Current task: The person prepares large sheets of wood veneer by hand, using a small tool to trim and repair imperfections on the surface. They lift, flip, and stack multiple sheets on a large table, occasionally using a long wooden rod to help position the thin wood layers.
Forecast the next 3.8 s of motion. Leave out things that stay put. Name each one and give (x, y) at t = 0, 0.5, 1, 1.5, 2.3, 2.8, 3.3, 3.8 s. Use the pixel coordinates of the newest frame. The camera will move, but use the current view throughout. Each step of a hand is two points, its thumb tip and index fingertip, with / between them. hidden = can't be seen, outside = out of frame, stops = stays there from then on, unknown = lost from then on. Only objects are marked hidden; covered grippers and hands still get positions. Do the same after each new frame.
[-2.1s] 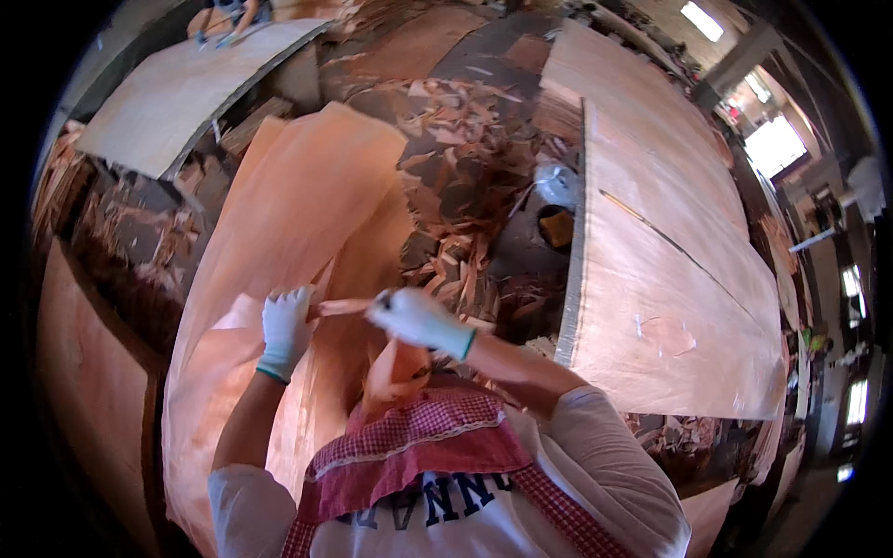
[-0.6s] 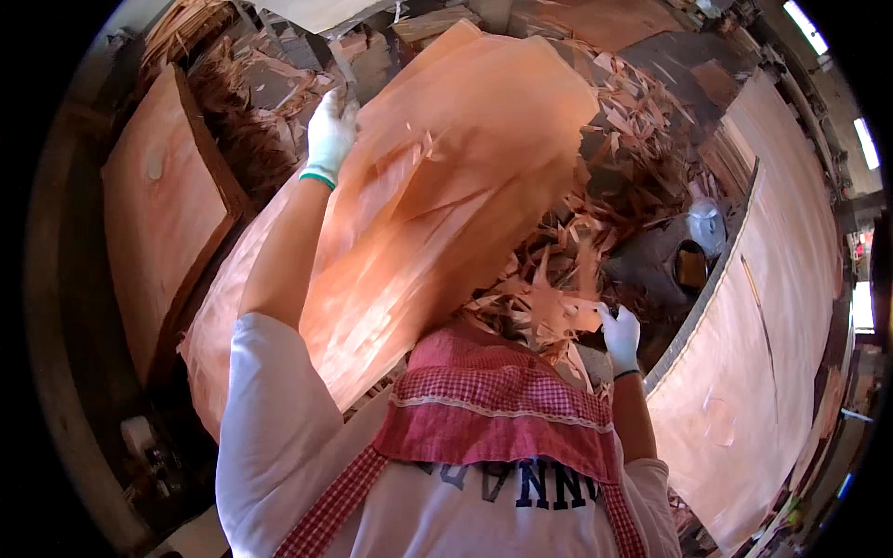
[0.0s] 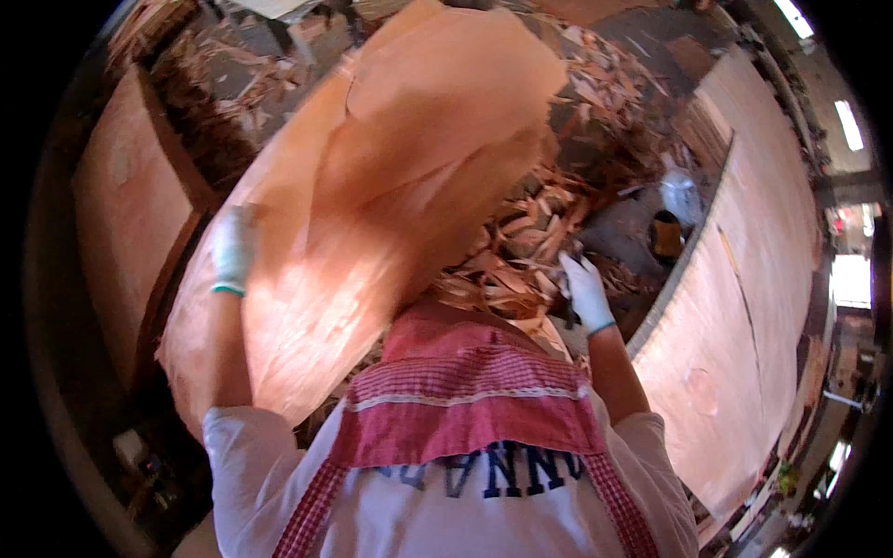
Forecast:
black-handled knife: (573, 283) (571, 274) (591, 255) (692, 207) (723, 287) (742, 256) (724, 239) (728, 233)
long bamboo rod: (741, 289) (741, 289) (741, 289) (741, 289) (778, 324) (783, 291) stops
left hand: (267, 216)/(273, 206) (302, 241)/(300, 227) (531, 254)/(537, 245) (561, 160)/(555, 159) (697, 157)/(696, 157) (743, 142)/(740, 141) (766, 221)/(767, 220) (769, 229)/(767, 228)
right hand: (572, 259)/(567, 265) (576, 242)/(569, 243) (586, 231)/(581, 233) (704, 192)/(700, 188) (723, 270)/(714, 282) (743, 253)/(741, 253) (727, 235)/(723, 235) (729, 229)/(726, 230)

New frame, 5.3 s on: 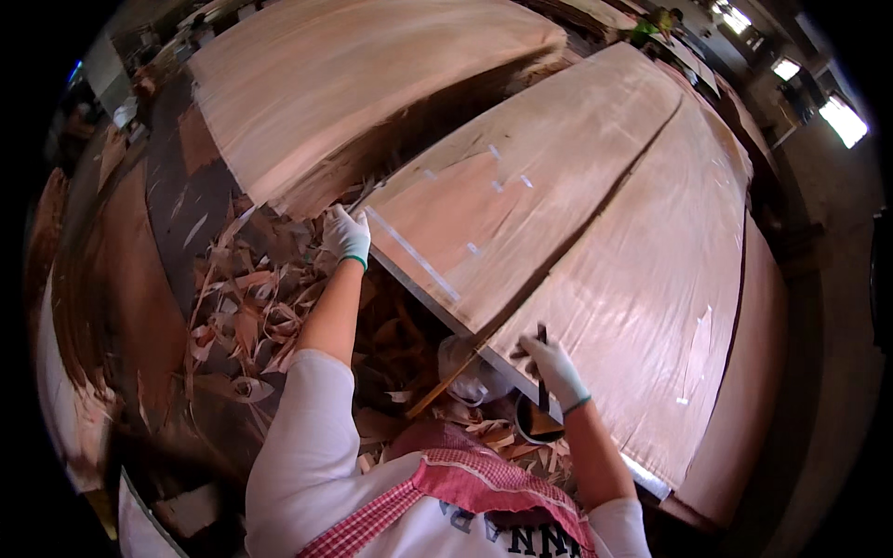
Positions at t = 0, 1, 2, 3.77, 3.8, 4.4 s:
black-handled knife: (541, 363) (573, 343) (550, 362) (763, 506) (762, 507) (768, 514)
long bamboo rod: (575, 239) (575, 239) (455, 324) (732, 539) (733, 539) (745, 538)
large veneer sheet with taped patches: (586, 244) (638, 259) (653, 268) (730, 355) (730, 358) (739, 393)
left hand: (354, 212)/(339, 206) (475, 354)/(473, 333) (451, 338)/(446, 346) (686, 448)/(683, 441) (688, 450)/(685, 443) (705, 453)/(701, 447)
right hand: (521, 334)/(517, 348) (572, 313)/(569, 320) (536, 353)/(534, 355) (760, 501)/(757, 503) (760, 502)/(757, 505) (766, 510)/(764, 513)

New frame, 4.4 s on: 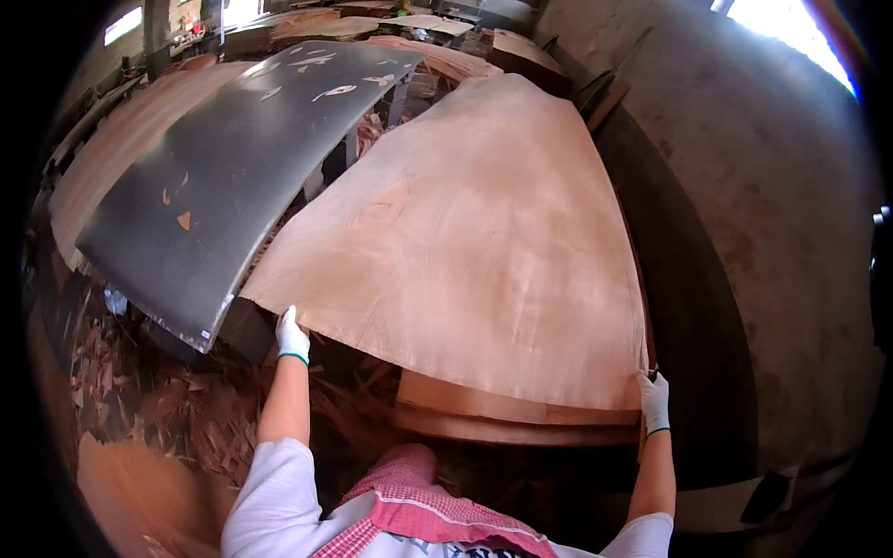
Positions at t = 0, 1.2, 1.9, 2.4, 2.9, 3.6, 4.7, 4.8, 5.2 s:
black-handled knife: (653, 375) (684, 372) (668, 373) (657, 385) (645, 396) (631, 405) (668, 447) (677, 432) (683, 401)
long bamboo rod: (642, 439) (675, 355) (662, 346) (657, 362) (649, 440) (631, 441) (673, 419) (672, 353) (668, 319)
large veneer sheet with taped patches: (481, 244) (550, 277) (534, 296) (520, 323) (525, 358) (522, 381) (565, 318) (565, 315) (560, 299)
left hand: (291, 302)/(291, 299) (427, 344)/(414, 343) (464, 387)/(458, 388) (450, 404)/(450, 407) (440, 409)/(442, 412) (442, 411)/(435, 417) (561, 433)/(563, 421) (559, 433)/(561, 421) (564, 425)/(560, 416)
right hand: (639, 369)/(639, 377) (679, 371)/(684, 370) (666, 374)/(671, 373) (652, 384)/(660, 382) (636, 395)/(640, 392) (627, 407)/(634, 408) (665, 443)/(669, 448) (675, 427)/(678, 432) (679, 393)/(682, 398)

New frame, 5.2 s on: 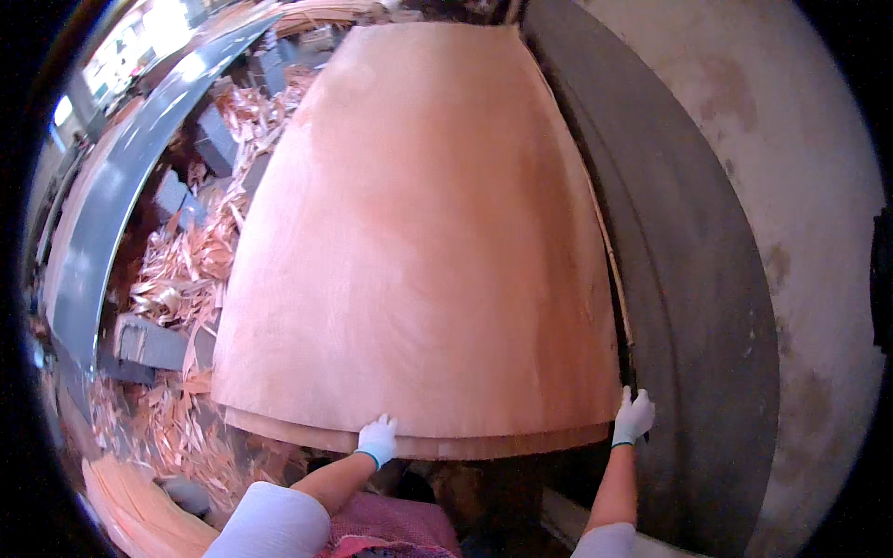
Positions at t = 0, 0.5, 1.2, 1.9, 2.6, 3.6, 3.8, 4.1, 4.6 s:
black-handled knife: (638, 405) (630, 464) (417, 517) (233, 459) (163, 368) (146, 361) (217, 367) (280, 345) (297, 321)
long bamboo rod: (607, 244) (592, 225) (401, 238) (175, 351) (153, 366) (163, 320) (176, 289) (211, 257) (235, 267)
large veneer sheet with taped patches: (419, 237) (378, 222) (221, 260) stops
left hand: (394, 438)/(393, 423) (353, 444)/(350, 442) (349, 443)/(357, 433) (191, 501)/(193, 503) (133, 455)/(133, 458) (120, 422)/(120, 425) (133, 389)/(133, 392) (156, 365)/(157, 370) (160, 376)/(158, 380)
right hand: (629, 389)/(639, 397) (622, 457)/(635, 462) (402, 510)/(410, 512) (226, 461)/(234, 465) (154, 361)/(163, 369) (140, 356)/(146, 363) (207, 359)/(213, 363) (272, 343)/(278, 347) (293, 322)/(301, 326)

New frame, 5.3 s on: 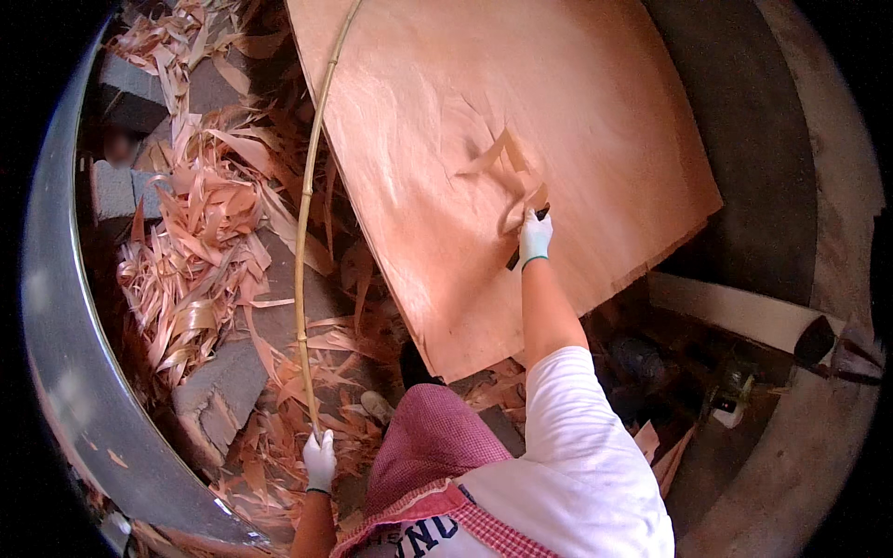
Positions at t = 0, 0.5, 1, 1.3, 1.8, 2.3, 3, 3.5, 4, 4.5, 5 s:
black-handled knife: (530, 232) (507, 220) (520, 224) (360, 354) (408, 385) (316, 497) outside outside outside (145, 540) (131, 493)
long bamboo rod: (307, 188) (306, 187) (310, 188) (297, 184) (283, 261) (320, 537) outside outside (134, 537) (139, 541) (124, 521)
curled veneer scrap: (512, 170) (491, 180) (524, 171) (343, 299) hidden hidden hidden hidden hidden hidden hidden
left hand: (328, 432)/(328, 438) (326, 431)/(327, 438) (331, 429)/(331, 433) (317, 433)/(315, 438) (325, 491)/(319, 492) outside outside outside outside outside outside
right hand: (529, 204)/(529, 208) (499, 222)/(508, 221) (511, 222)/(515, 223) (368, 368)/(369, 360) (397, 394)/(403, 386) (302, 490)/(308, 496) (194, 556)/(199, 555) outside outside/(168, 553) (144, 541)/(145, 538) (130, 494)/(130, 491)

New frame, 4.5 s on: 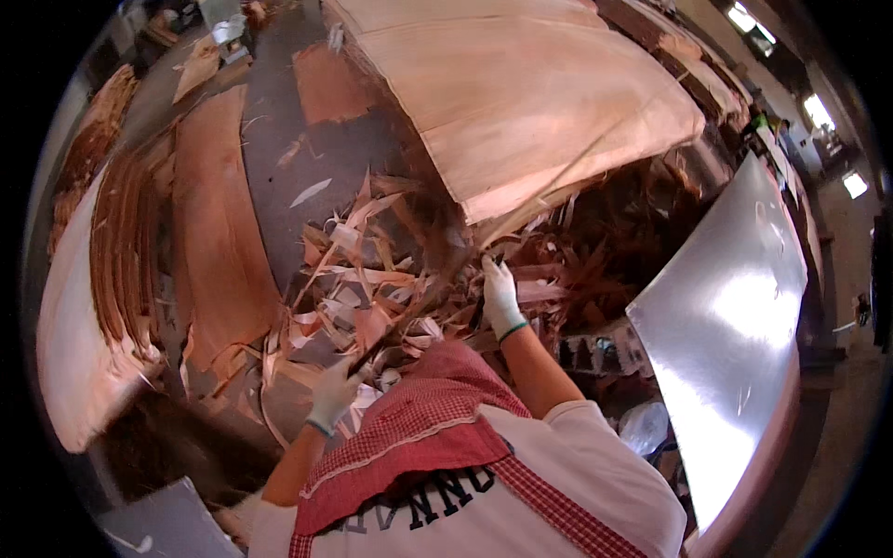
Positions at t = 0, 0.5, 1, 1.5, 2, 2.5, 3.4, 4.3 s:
black-handled knife: (493, 271) (466, 217) (487, 191) (505, 171) (509, 174) (501, 188) (488, 190) (414, 62)
long bamboo rod: (495, 240) (429, 147) (462, 98) (473, 84) (478, 89) (481, 90) (518, 72) (400, 125)
large plain veneer sheet: (537, 105) (482, 112) (482, 103) (460, 84) (455, 77) (457, 82) (484, 66) (502, 52)
left hand: (361, 373)/(357, 369) (317, 218)/(311, 223) (361, 129)/(351, 135) (389, 111)/(385, 114) (422, 110)/(419, 114) (426, 108)/(424, 113) (435, 103)/(429, 105) (398, 127)/(390, 133)
right hand: (485, 258)/(479, 259) (461, 209)/(462, 212) (480, 183)/(482, 189) (503, 168)/(507, 175) (506, 173)/(512, 180) (499, 184)/(502, 194) (484, 186)/(484, 193) (413, 62)/(417, 67)

